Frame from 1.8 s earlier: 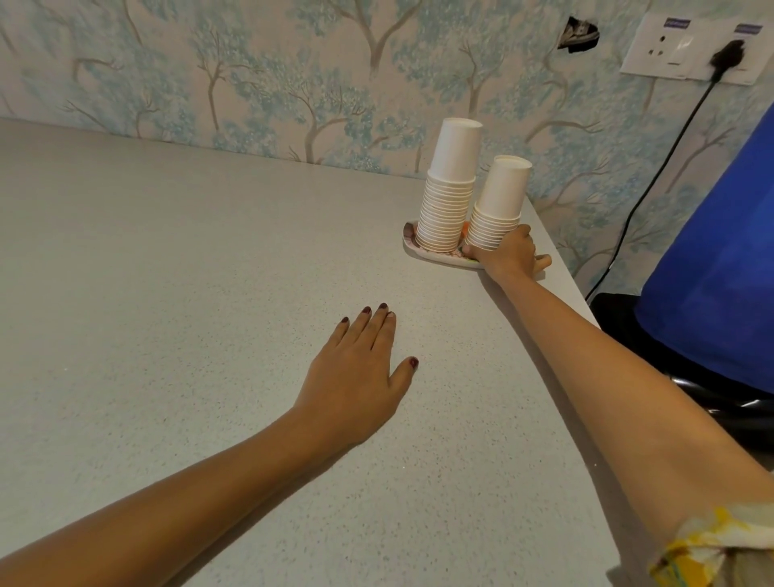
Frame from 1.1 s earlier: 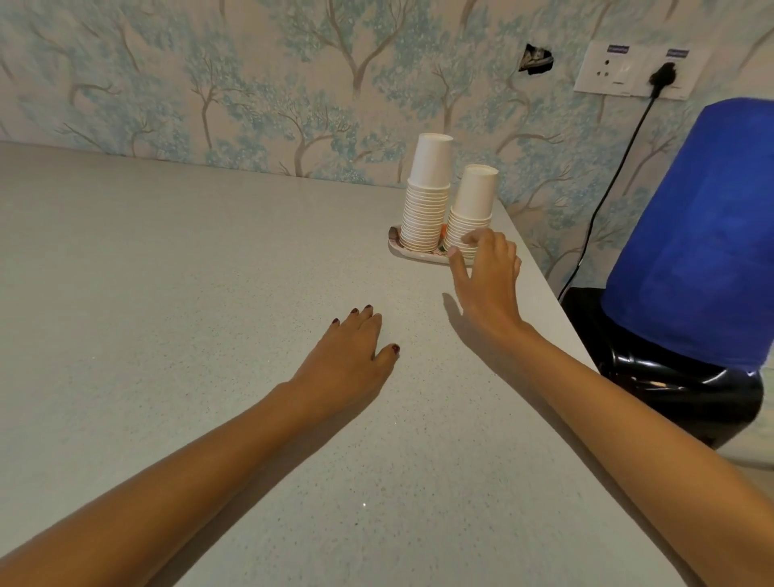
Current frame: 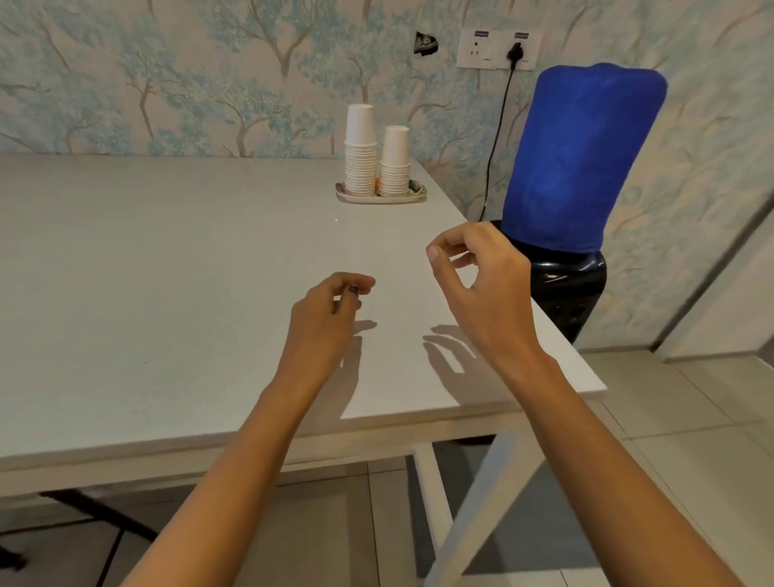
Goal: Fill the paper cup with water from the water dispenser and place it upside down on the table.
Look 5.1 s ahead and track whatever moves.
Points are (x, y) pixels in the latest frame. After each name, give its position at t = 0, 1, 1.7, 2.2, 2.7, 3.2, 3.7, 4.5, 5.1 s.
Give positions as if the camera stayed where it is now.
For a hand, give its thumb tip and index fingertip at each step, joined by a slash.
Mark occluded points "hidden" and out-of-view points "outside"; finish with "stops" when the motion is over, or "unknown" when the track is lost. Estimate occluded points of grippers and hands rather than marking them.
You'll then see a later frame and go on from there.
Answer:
white paper cup: hidden hidden (524, 350) (524, 350) (518, 353) (520, 349) (537, 329) (527, 216) (483, 254)
white paper cup: hidden (537, 355) (537, 355) (537, 355) (533, 353) (537, 348) (563, 327) (589, 191) (492, 226)
left hand: (350, 282)/(372, 276) (662, 298)/(671, 288) (563, 319)/(566, 306) (548, 344)/(533, 330) (523, 354)/(507, 344) (527, 350)/(514, 338) (547, 327)/(530, 313) (558, 207)/(525, 191) (515, 232)/(485, 220)
right hand: (436, 245)/(435, 246) (705, 296)/(702, 296) (615, 316)/(613, 310) (561, 335)/(558, 326) (532, 352)/(536, 342) (535, 348)/(538, 339) (560, 329)/(567, 316) (588, 184)/(584, 171) (485, 225)/(477, 193)

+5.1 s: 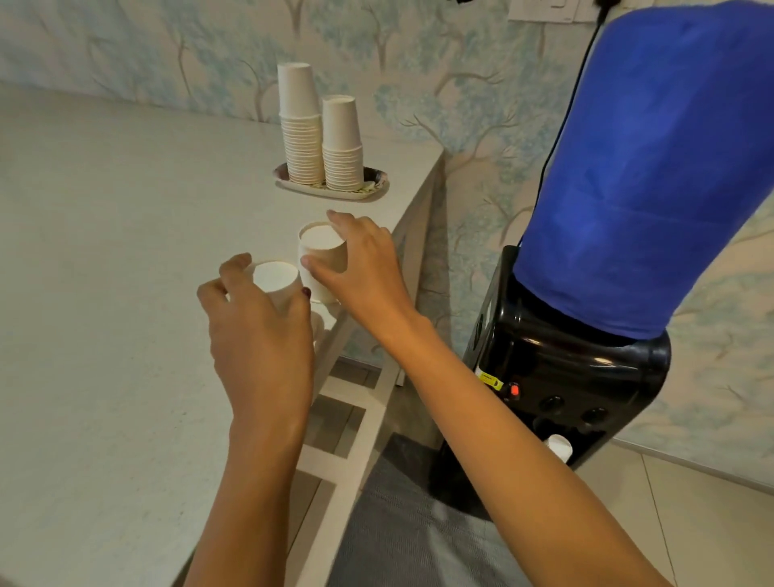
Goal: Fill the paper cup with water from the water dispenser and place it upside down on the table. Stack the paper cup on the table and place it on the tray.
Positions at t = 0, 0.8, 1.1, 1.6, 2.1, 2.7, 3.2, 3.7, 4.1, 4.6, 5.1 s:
white paper cup: (282, 297) (256, 299) stops
white paper cup: (558, 449) (558, 449) (558, 449) (552, 448) (544, 447) (549, 416) (515, 346) (313, 283) (172, 298) (101, 330) (41, 319)
left hand: (309, 279)/(246, 247) (529, 363)/(522, 335) (520, 411)/(488, 378) (500, 415)/(466, 379) (483, 418)/(472, 383) (495, 410)/(498, 379) (532, 363)/(515, 314) (368, 299)/(286, 231) (192, 290)/(130, 254) (122, 330)/(73, 281) (50, 328)/(22, 263)
right hand: (305, 254)/(333, 204) (560, 386)/(563, 364) (566, 455)/(571, 440) (546, 451)/(567, 439) (540, 446)/(553, 433) (542, 419)/(564, 393) (506, 341)/(528, 305) (454, 319)/(463, 289) (408, 334)/(406, 311) (266, 348)/(267, 321) (185, 303)/(196, 261)

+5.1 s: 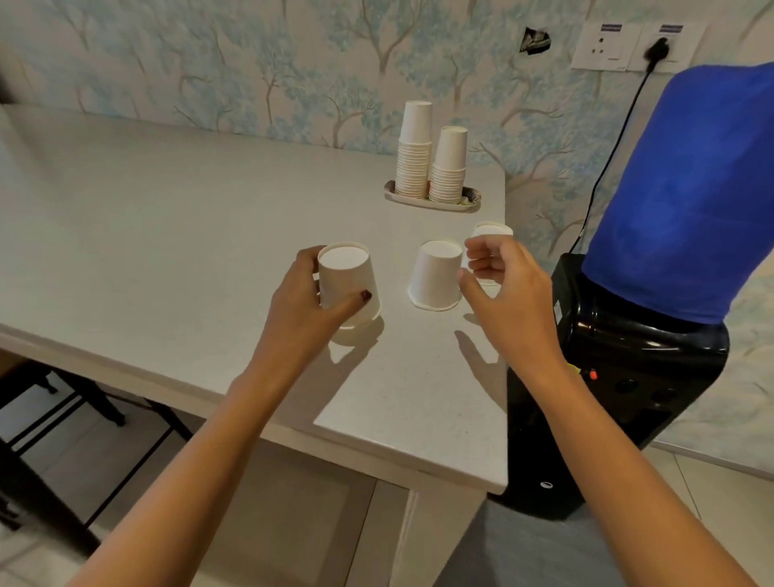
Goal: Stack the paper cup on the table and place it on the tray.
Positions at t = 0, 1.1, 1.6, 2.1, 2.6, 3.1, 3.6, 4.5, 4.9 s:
white paper cup: (437, 275) (429, 215) (370, 199) (366, 246) (371, 251) (370, 251) (365, 254) hidden hidden
white paper cup: (491, 248) (491, 248) (491, 248) (491, 248) (491, 248) (440, 203) (355, 189) (370, 241) (386, 210)
white paper cup: (348, 284) (363, 249) (362, 255) hidden hidden hidden hidden hidden hidden
left hand: (365, 289)/(331, 245) (370, 251)/(360, 216) (368, 259)/(359, 215) (362, 261)/(357, 229) (362, 265)/(358, 230) (362, 264)/(358, 229) (360, 261)/(353, 225) (359, 265)/(359, 234) (343, 232)/(362, 220)
right hand: (461, 270)/(469, 241) (402, 199)/(440, 169) (339, 180)/(368, 153) (332, 236)/(360, 204) (454, 217)/(477, 193) (421, 185)/(452, 162) (337, 175)/(360, 147) (342, 251)/(373, 202) (358, 220)/(396, 167)

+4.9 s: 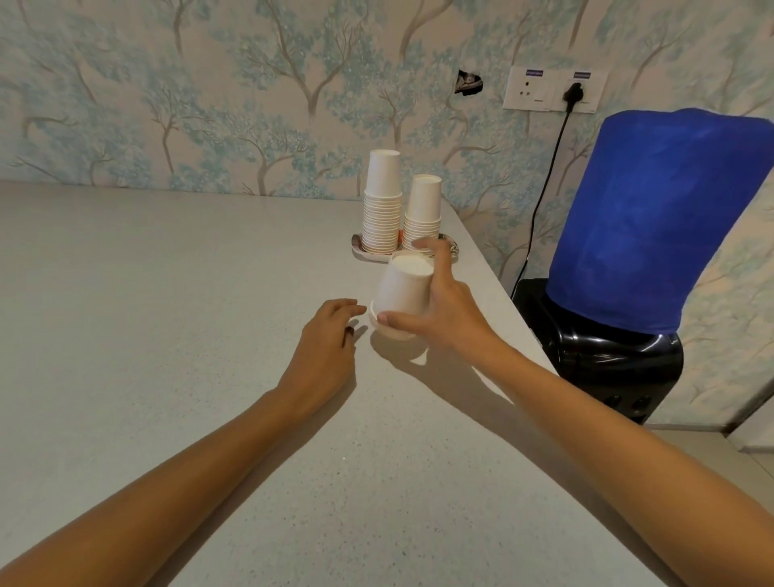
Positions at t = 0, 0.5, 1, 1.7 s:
white paper cup: (403, 294) (436, 178) (429, 150) (422, 187)
left hand: (346, 325)/(363, 304) (368, 311)/(355, 289) stops
right hand: (376, 315)/(412, 242) (410, 192)/(456, 151) (411, 163)/(448, 129) (406, 206)/(446, 170)

